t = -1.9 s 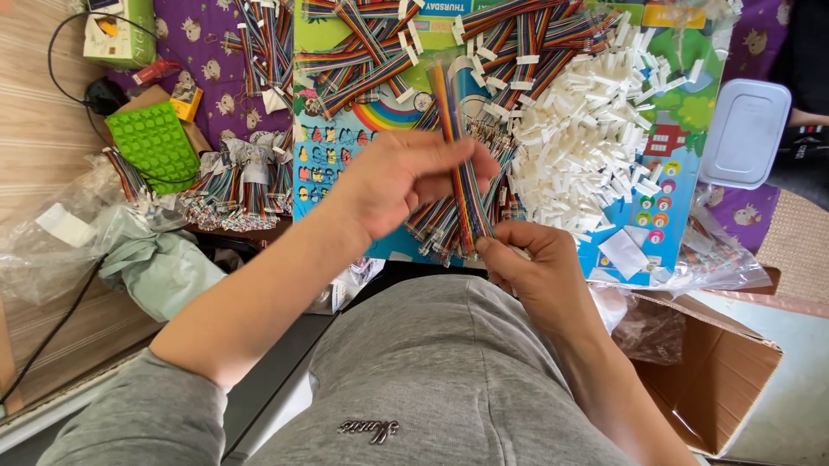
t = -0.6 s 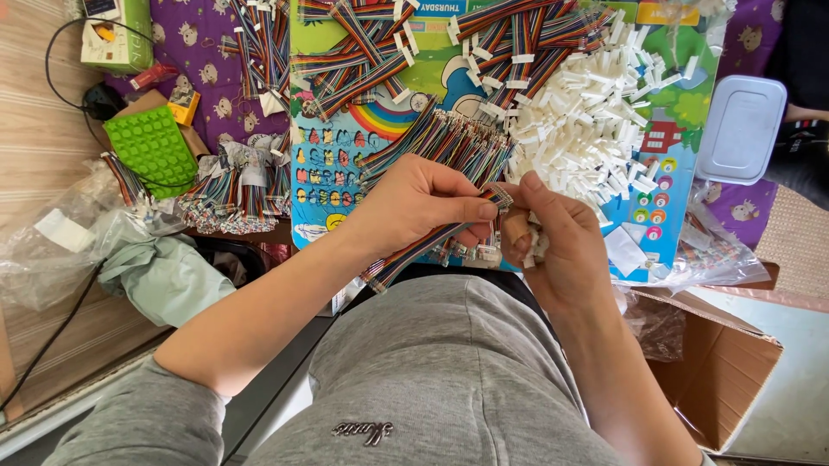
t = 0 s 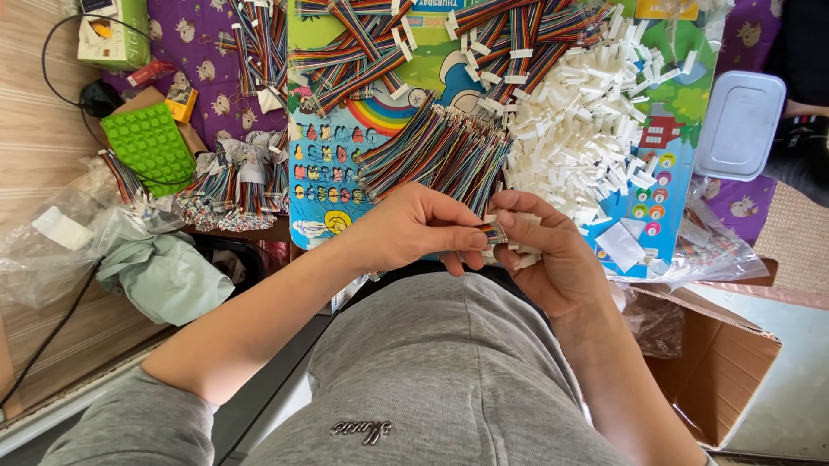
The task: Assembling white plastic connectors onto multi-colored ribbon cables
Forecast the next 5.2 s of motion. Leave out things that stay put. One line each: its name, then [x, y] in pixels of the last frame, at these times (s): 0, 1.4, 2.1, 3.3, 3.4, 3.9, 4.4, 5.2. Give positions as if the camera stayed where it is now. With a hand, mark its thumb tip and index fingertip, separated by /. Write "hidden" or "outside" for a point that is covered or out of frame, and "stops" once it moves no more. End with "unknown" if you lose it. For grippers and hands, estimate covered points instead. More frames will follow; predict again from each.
rainbow ribbon cable: [421, 251] [416, 255] [416, 252] [421, 229] [433, 217] [421, 186] [425, 225] [434, 206]
white plastic connector: [504, 220] [495, 248] [496, 239] [498, 221] [502, 215] [508, 208] [496, 225] [498, 211]
handful of white connectors: [527, 255] [540, 247] [536, 239] [530, 233] [532, 231] [533, 233] [531, 234] [528, 224]
left hand: [485, 241]/[490, 246] [466, 252]/[474, 260] [476, 243]/[477, 252] [473, 229]/[468, 253] [478, 220]/[479, 200] [481, 217]/[476, 209] [471, 207]/[464, 219] [467, 188]/[457, 198]
right hand: [502, 221]/[497, 201] [495, 247]/[493, 232] [490, 236]/[492, 227] [486, 221]/[488, 216] [493, 218]/[494, 211] [501, 215]/[497, 213] [484, 229]/[487, 221] [486, 216]/[487, 211]

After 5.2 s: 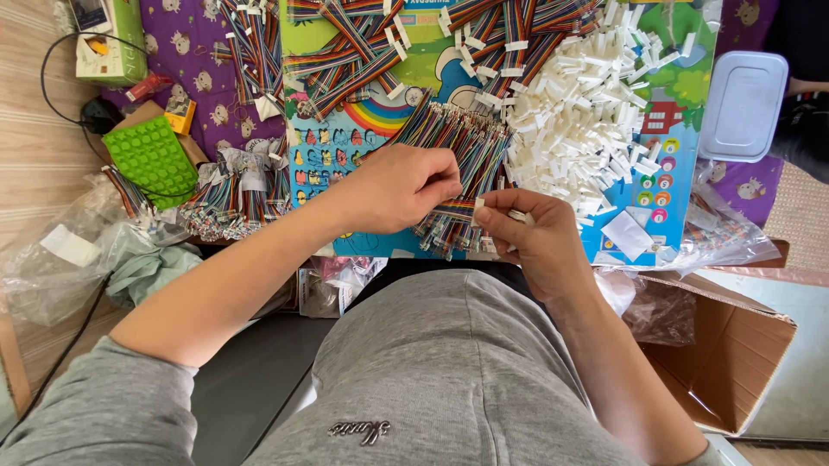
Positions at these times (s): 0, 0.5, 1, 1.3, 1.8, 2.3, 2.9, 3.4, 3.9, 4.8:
rainbow ribbon cable: [414, 207] [341, 57] [349, 53] stops
rainbow ribbon cable: hidden hidden hidden [458, 144] [441, 169] [448, 227] [445, 245] [431, 234] [418, 241] [406, 230]
white plastic connector: [479, 208] [386, 36] [400, 27] stops
white plastic connector: hidden hidden hidden hidden hidden hidden hidden hidden [503, 198] [489, 225]
handful of white connectors: [521, 219] [552, 216] [475, 244] [476, 242] [492, 238] [534, 219] [528, 223] [521, 224] [532, 227] [540, 254]
left hand: [456, 187]/[447, 196] [410, 132]/[398, 100] [431, 180]/[416, 172] [455, 224]/[438, 212] [465, 185]/[473, 182] [497, 191]/[501, 190] [491, 205]/[493, 211] [489, 193]/[493, 205] [478, 226]/[484, 227] [467, 238]/[467, 242]
right hand: [478, 214]/[479, 208] [569, 154]/[521, 174] [457, 193]/[431, 214] [453, 199]/[437, 217] [452, 237]/[448, 247] [506, 157]/[490, 161] [487, 159]/[483, 184] [496, 158]/[489, 184] [512, 202]/[483, 162] [501, 230]/[486, 209]

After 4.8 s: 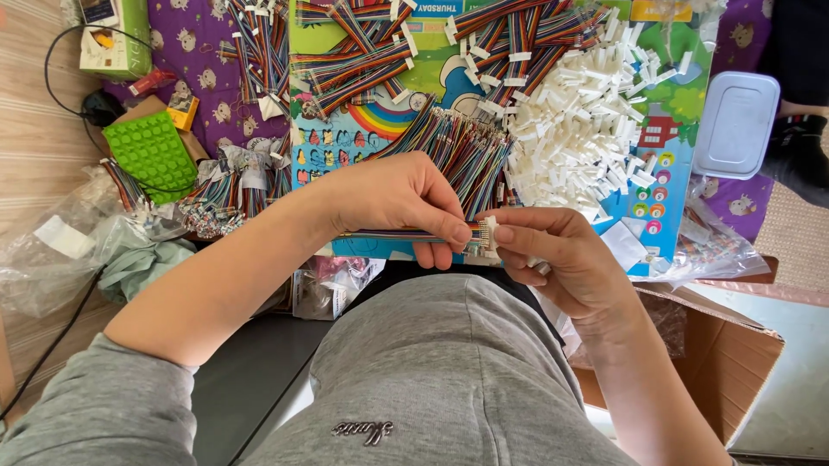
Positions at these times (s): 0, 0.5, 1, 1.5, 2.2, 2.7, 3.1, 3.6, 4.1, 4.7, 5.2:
rainbow ribbon cable: [408, 234] [408, 237] [410, 238] [409, 239] [415, 239] [411, 232] [407, 226] [412, 192] [385, 130] [377, 28] [377, 28]
white plastic connector: [490, 233] [487, 237] [489, 236] [487, 239] [493, 230] [485, 228] [481, 221] [498, 209] [465, 144] [431, 44] [431, 44]
handful of white connectors: [539, 263] [536, 264] [534, 248] [534, 243] [535, 241] [525, 236] [522, 235] [529, 235] [523, 236] [477, 257] [499, 240]
left hand: [468, 245]/[467, 249] [464, 245]/[470, 251] [468, 246]/[471, 254] [463, 248]/[465, 257] [473, 242]/[478, 262] [472, 232]/[466, 257] [465, 236]/[451, 256] [471, 222]/[468, 215] [448, 146]/[449, 154] [417, 221]/[401, 216] [466, 223]/[479, 206]
right hand: [501, 238]/[487, 218] [492, 245]/[482, 222] [493, 241]/[483, 223] [489, 242]/[484, 227] [485, 236]/[488, 221] [478, 231]/[481, 217] [475, 228]/[478, 215] [495, 218]/[493, 215] [505, 195]/[496, 197] [458, 213]/[433, 229] [459, 234]/[453, 237]

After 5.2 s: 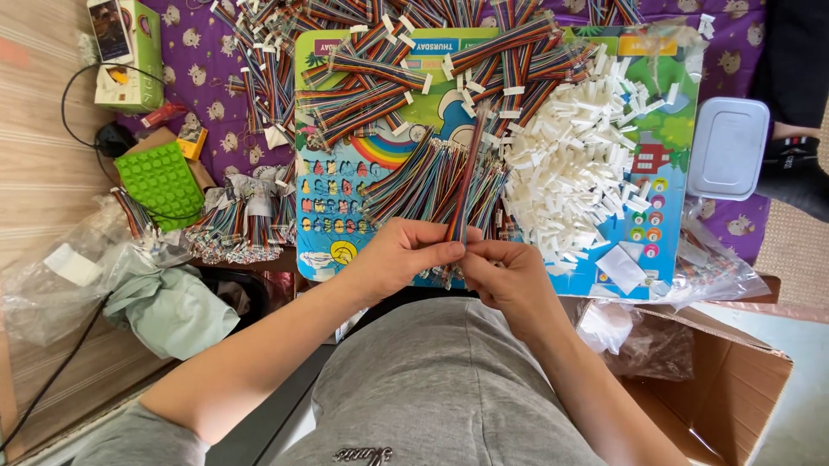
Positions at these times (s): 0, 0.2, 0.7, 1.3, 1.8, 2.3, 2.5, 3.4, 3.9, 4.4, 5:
rainbow ribbon cable: [466, 188] [468, 194] [484, 168] [456, 197] [451, 268] [449, 268] [448, 268] [435, 271] [422, 252] stops
white plastic connector: hidden hidden hidden hidden hidden hidden hidden [513, 224] [501, 240] [502, 252] [506, 255]
handful of white connectors: [499, 264] [503, 264] [519, 254] [515, 273] [525, 265] [537, 255] [535, 262] [529, 261] [530, 278] [541, 272] [553, 273]
left hand: [466, 249]/[478, 232] [480, 232]/[483, 226] [485, 229]/[492, 223] [462, 148]/[474, 152] [511, 231]/[505, 245] [509, 233]/[512, 235] [507, 234]/[509, 236] [495, 263]/[496, 273] [488, 247]/[490, 254] [490, 262]/[492, 269] [480, 265]/[480, 272]
right hand: [460, 259]/[454, 262] [463, 257]/[464, 264] [480, 244]/[480, 254] [465, 270]/[466, 278] [505, 189]/[491, 194] [520, 197]/[508, 211] [521, 206]/[507, 223] [509, 223]/[512, 223] [497, 246]/[488, 230] [499, 259]/[491, 242] [515, 264]/[506, 242]

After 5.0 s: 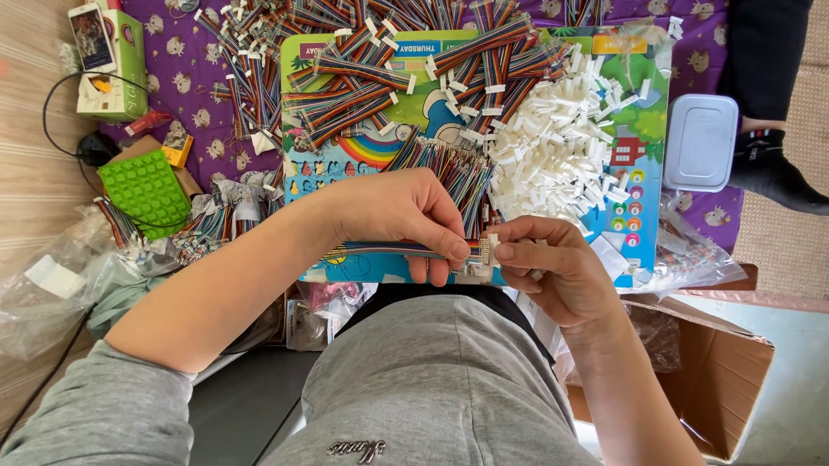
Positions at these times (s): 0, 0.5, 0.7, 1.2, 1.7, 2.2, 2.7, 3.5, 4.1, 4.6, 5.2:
rainbow ribbon cable: [404, 249] [404, 250] [405, 250] [407, 251] [409, 253] [413, 259] [408, 260] [420, 244] [368, 123] [366, 110] [366, 110]
white plastic connector: [491, 249] [487, 250] [490, 251] [488, 251] [485, 244] [490, 253] [483, 259] [489, 232] [433, 133] [396, 70] [396, 70]
handful of white connectors: [536, 264] [534, 263] [534, 262] [527, 251] [524, 249] [523, 255] [516, 264] [521, 246] [518, 256] [478, 269] [495, 285]
left hand: [465, 257]/[466, 264] [464, 257]/[465, 264] [464, 257]/[465, 264] [461, 258]/[461, 269] [459, 253]/[462, 265] [466, 264]/[467, 277] [452, 263]/[447, 286] [464, 242]/[451, 262] [399, 125]/[406, 120] [440, 231]/[425, 235] [472, 245]/[486, 245]
right hand: [499, 257]/[491, 236] [498, 260]/[489, 237] [497, 260]/[488, 238] [489, 262]/[486, 241] [479, 252]/[481, 239] [481, 263]/[482, 251] [470, 265]/[473, 253] [476, 241]/[481, 235] [499, 216]/[494, 224] [463, 225]/[444, 248] [469, 271]/[473, 282]

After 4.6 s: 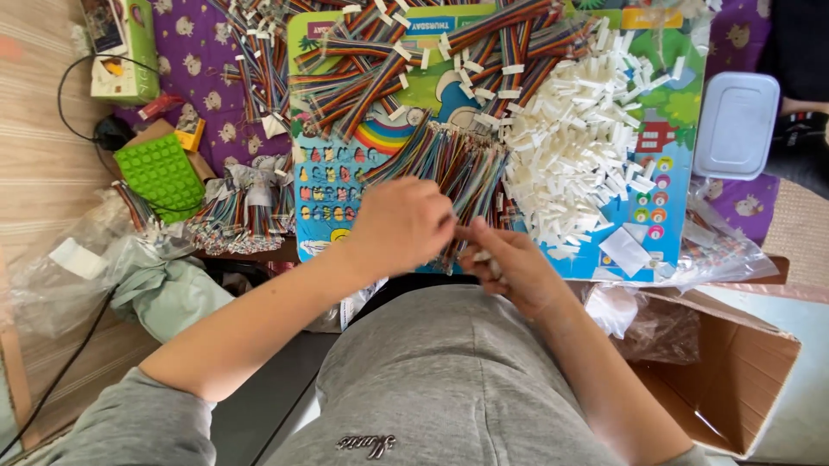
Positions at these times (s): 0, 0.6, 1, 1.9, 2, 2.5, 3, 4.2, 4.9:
rainbow ribbon cable: hidden [493, 181] [510, 218] [472, 191] [460, 195] [442, 254] [446, 258] [433, 264] [432, 264]
handful of white connectors: [488, 263] [506, 281] [545, 299] [537, 273] [530, 274] hidden hidden [531, 277] [537, 284]
left hand: [449, 223]/[434, 227] [482, 241]/[496, 240] [429, 168]/[455, 193] [491, 186]/[504, 191] [460, 136]/[477, 140] [505, 226]/[507, 227] [501, 230]/[504, 232] [493, 259]/[495, 264] [491, 266]/[497, 269]
right hand: [474, 217]/[454, 240] [479, 266]/[482, 277] [526, 282]/[523, 294] [486, 265]/[488, 270] [482, 267]/[482, 273] [514, 183]/[502, 198] [511, 188]/[502, 210] [501, 246]/[492, 227] [499, 256]/[482, 231]

